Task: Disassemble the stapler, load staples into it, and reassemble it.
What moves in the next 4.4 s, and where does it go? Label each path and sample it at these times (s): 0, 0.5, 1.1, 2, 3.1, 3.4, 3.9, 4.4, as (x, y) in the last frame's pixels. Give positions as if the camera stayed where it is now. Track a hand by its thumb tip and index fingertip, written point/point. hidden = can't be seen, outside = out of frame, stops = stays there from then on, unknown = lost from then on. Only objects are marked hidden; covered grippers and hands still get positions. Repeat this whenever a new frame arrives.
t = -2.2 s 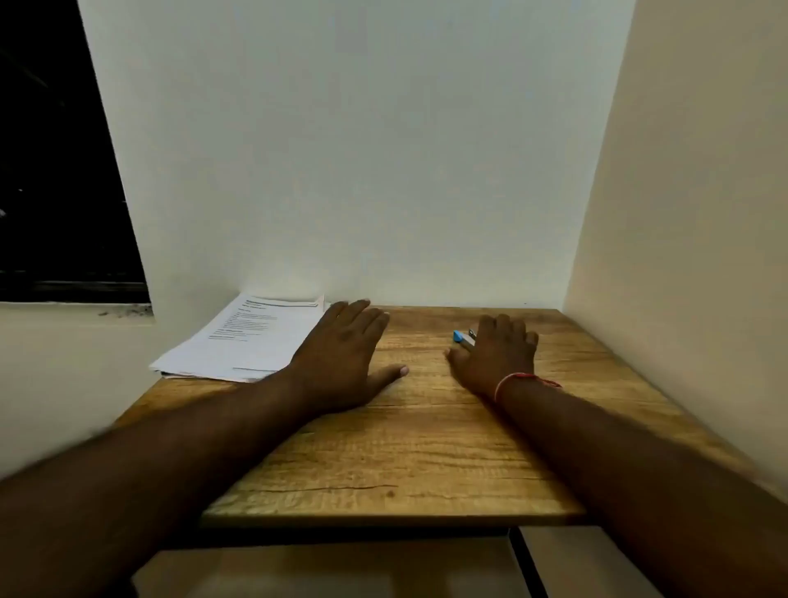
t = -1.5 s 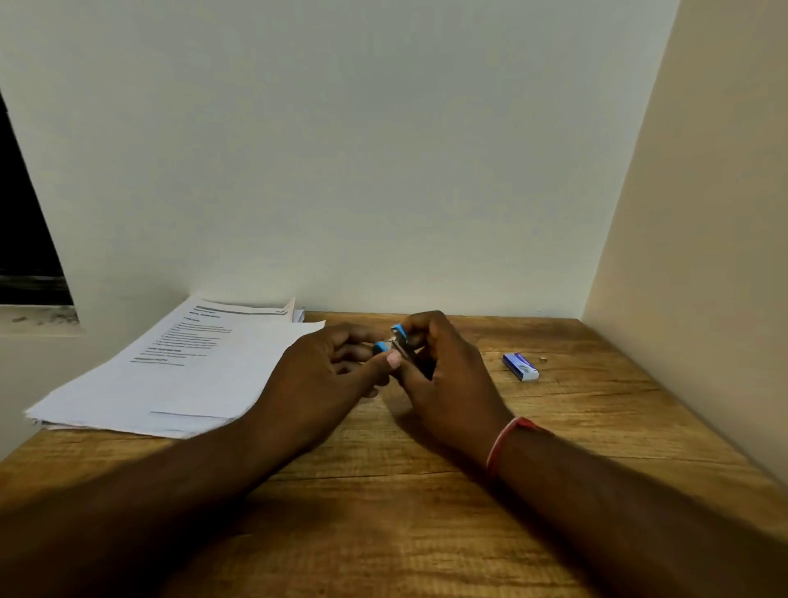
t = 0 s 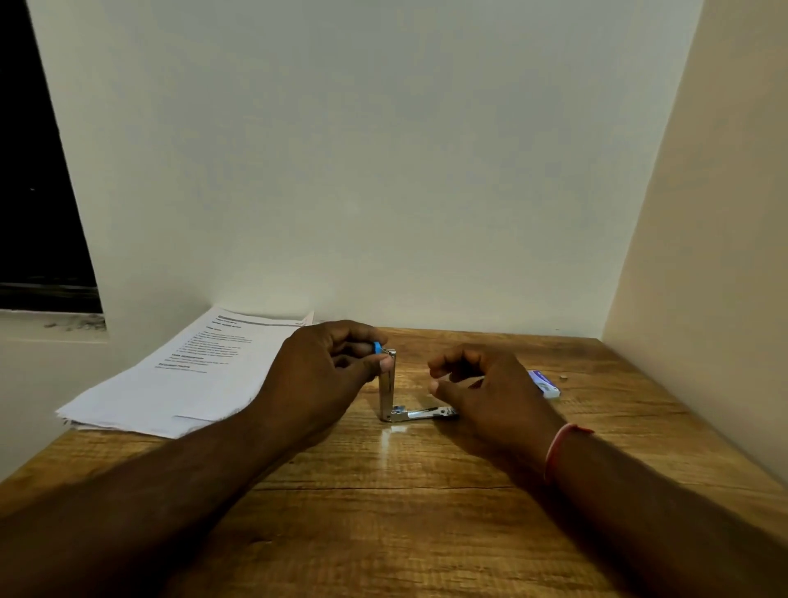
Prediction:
blue and metal stapler: (396, 401) (403, 404) (408, 399) (418, 401) (418, 404) (415, 403) (411, 406) (413, 410)
left hand: (390, 361)/(384, 342) (415, 373)/(413, 339) (410, 366)/(404, 350) (415, 418)/(431, 355) (409, 422)/(406, 389) (406, 419)/(393, 401) (405, 428)/(394, 398) (401, 423)/(399, 395)
right hand: (429, 381)/(429, 367) (408, 374)/(405, 362) (419, 364)/(410, 367) (437, 366)/(429, 363) (440, 368)/(430, 365) (443, 365)/(434, 370) (447, 381)/(437, 391) (440, 393)/(426, 397)

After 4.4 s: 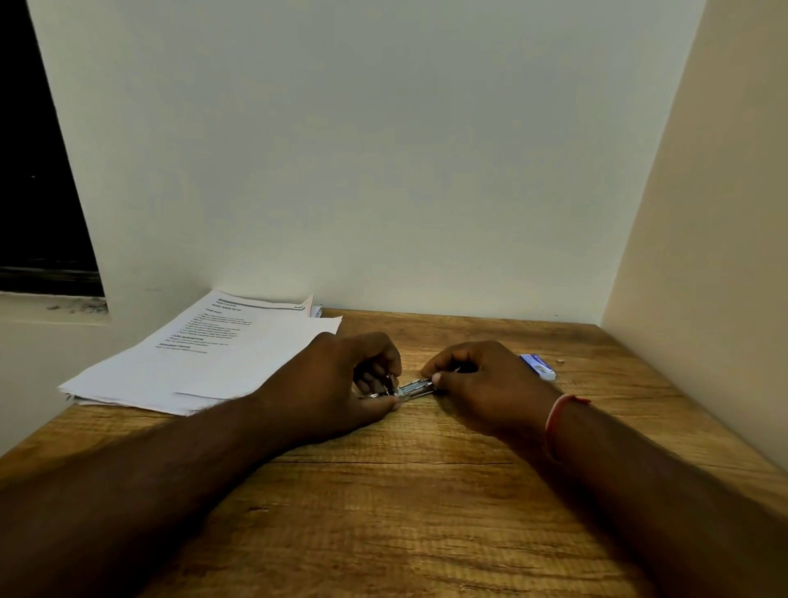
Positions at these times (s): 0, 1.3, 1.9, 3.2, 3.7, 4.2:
blue and metal stapler: (410, 391) (399, 364) (400, 359) (405, 387) stops
left hand: (397, 402)/(396, 375) (429, 393)/(390, 366) (389, 385)/(397, 354) (381, 374)/(395, 373) (383, 376)/(390, 371) (385, 368)/(387, 369)
right hand: (437, 375)/(423, 378) (424, 372)/(409, 359) (429, 369)/(419, 358) (434, 376)/(420, 375) (431, 374)/(425, 372) (433, 371)/(431, 376)

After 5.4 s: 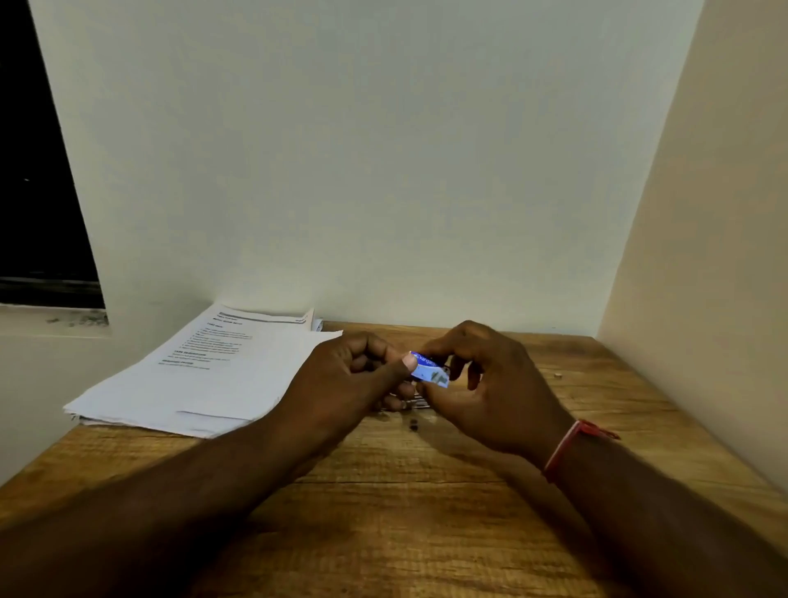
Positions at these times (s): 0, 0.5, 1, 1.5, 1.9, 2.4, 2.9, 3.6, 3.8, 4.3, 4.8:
small blue staple box: (428, 370) (430, 378) (413, 379) (400, 443) (397, 452) stops
strip of staples: hidden hidden hidden hidden hidden (424, 454) (412, 380) (414, 367) (417, 366) (430, 382) (421, 395)
left hand: (408, 359)/(403, 369) (411, 368)/(412, 379) (403, 380)/(380, 370) (395, 456)/(390, 431) (394, 466)/(387, 441) (397, 466)/(388, 441) (407, 395)/(411, 367) (405, 358)/(401, 377) (409, 355)/(412, 377) (403, 383)/(406, 362) (399, 393)/(415, 363)
right hand: (425, 385)/(422, 359) (421, 391)/(416, 358) (430, 399)/(425, 347) (429, 460)/(421, 420) (429, 442)/(427, 445) (432, 451)/(430, 452) (421, 384)/(417, 389) (419, 385)/(411, 353) (425, 375)/(414, 354) (432, 382)/(427, 387) (425, 390)/(419, 388)

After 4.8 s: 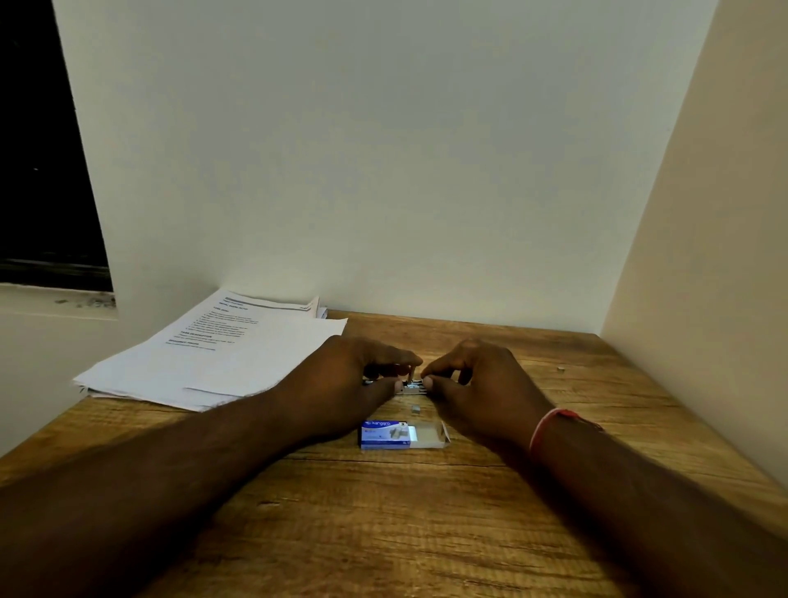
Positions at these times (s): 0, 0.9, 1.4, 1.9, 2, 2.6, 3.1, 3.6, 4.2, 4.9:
blue and metal stapler: (410, 387) (412, 388) (412, 388) (414, 387) (413, 387) (434, 387) (429, 391) (416, 390) stops
small piece of staples: (416, 408) (416, 408) (416, 408) (416, 408) (416, 408) (416, 408) (416, 408) (411, 406) (428, 423) hidden
left hand: (401, 377)/(418, 348) (402, 377)/(418, 348) (402, 379)/(418, 348) (403, 376)/(419, 347) (405, 377)/(421, 345) (416, 382)/(436, 366) (414, 388)/(425, 365) (398, 384)/(400, 382) (403, 450)/(396, 415) (399, 444)/(398, 416)
right hand: (427, 377)/(421, 374) (440, 378)/(423, 374) (454, 377)/(436, 382) (466, 377)/(446, 375) (461, 378)/(445, 374) (438, 389)/(435, 386) (437, 390)/(432, 384) (416, 404)/(407, 394) (438, 418)/(431, 413) (458, 429)/(450, 419)

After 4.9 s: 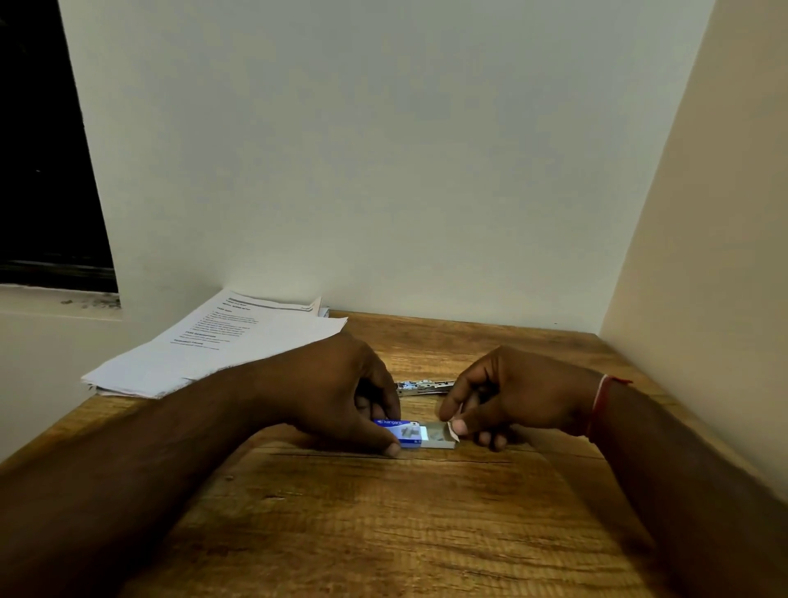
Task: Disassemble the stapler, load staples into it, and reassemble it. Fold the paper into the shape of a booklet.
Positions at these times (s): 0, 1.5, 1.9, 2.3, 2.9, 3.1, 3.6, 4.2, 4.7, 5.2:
blue and metal stapler: (411, 388) (411, 388) (411, 388) (411, 388) (411, 388) (411, 388) (411, 388) (416, 410) (427, 425) (427, 425)
small blue staple box: (411, 434) (416, 429) (419, 430) (520, 350) hidden hidden hidden (534, 362) hidden hidden
white sheet of paper: (267, 342) (267, 342) (267, 342) (267, 342) (280, 359) (282, 360) (292, 321) (337, 287) (401, 296) (421, 301)
left hand: (400, 442)/(399, 414) (415, 445)/(414, 412) (418, 447)/(414, 413) (373, 335)/(360, 334) (285, 346)/(225, 338) (284, 359)/(246, 333) (259, 287)/(249, 310) (286, 264)/(289, 280) (342, 272)/(347, 288) (361, 297)/(365, 282)
right hand: (459, 427)/(450, 417) (431, 444)/(429, 426) (431, 443)/(427, 422) (520, 363)/(535, 361) (499, 352)/(522, 336) (470, 357)/(487, 345) (448, 346)/(457, 332) (436, 406)/(427, 394) (450, 327)/(445, 307) (462, 317)/(468, 289)

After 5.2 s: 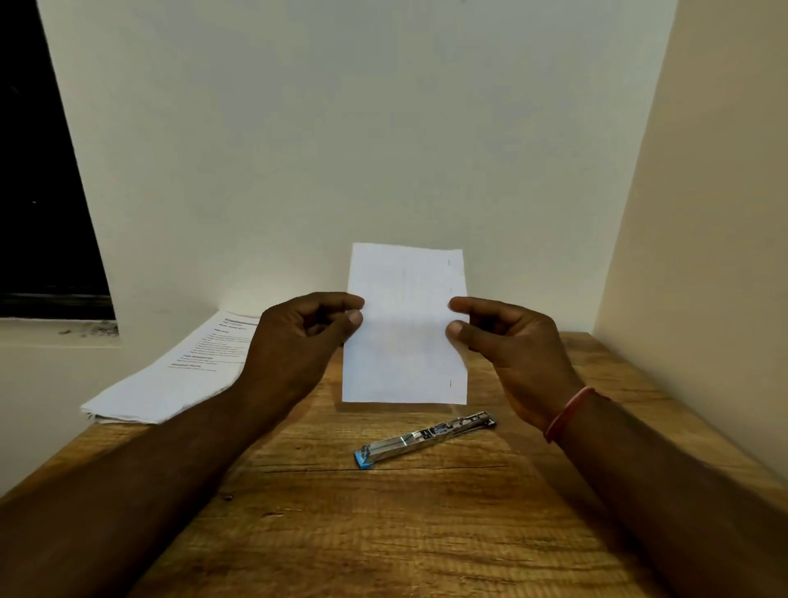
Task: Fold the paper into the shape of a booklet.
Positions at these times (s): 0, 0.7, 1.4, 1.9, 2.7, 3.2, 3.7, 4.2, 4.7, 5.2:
white sheet of paper: (405, 323) (406, 323) (412, 330) (407, 316) (440, 366) (449, 379) (449, 382) (447, 382) (463, 369) (432, 375)
left hand: (354, 316)/(357, 301) (362, 334)/(362, 310) (359, 316)/(354, 326) (342, 298)/(345, 301) (378, 334)/(382, 314) (380, 332)/(389, 309) (377, 339)/(381, 322) (381, 340)/(384, 319) (401, 355)/(406, 312) (393, 331)/(381, 314)
right hand: (454, 330)/(458, 302) (451, 336)/(451, 316) (467, 319)/(461, 318) (462, 327)/(458, 326) (453, 318)/(445, 296) (452, 334)/(436, 318) (449, 334)/(431, 321) (455, 330)/(435, 319) unknown

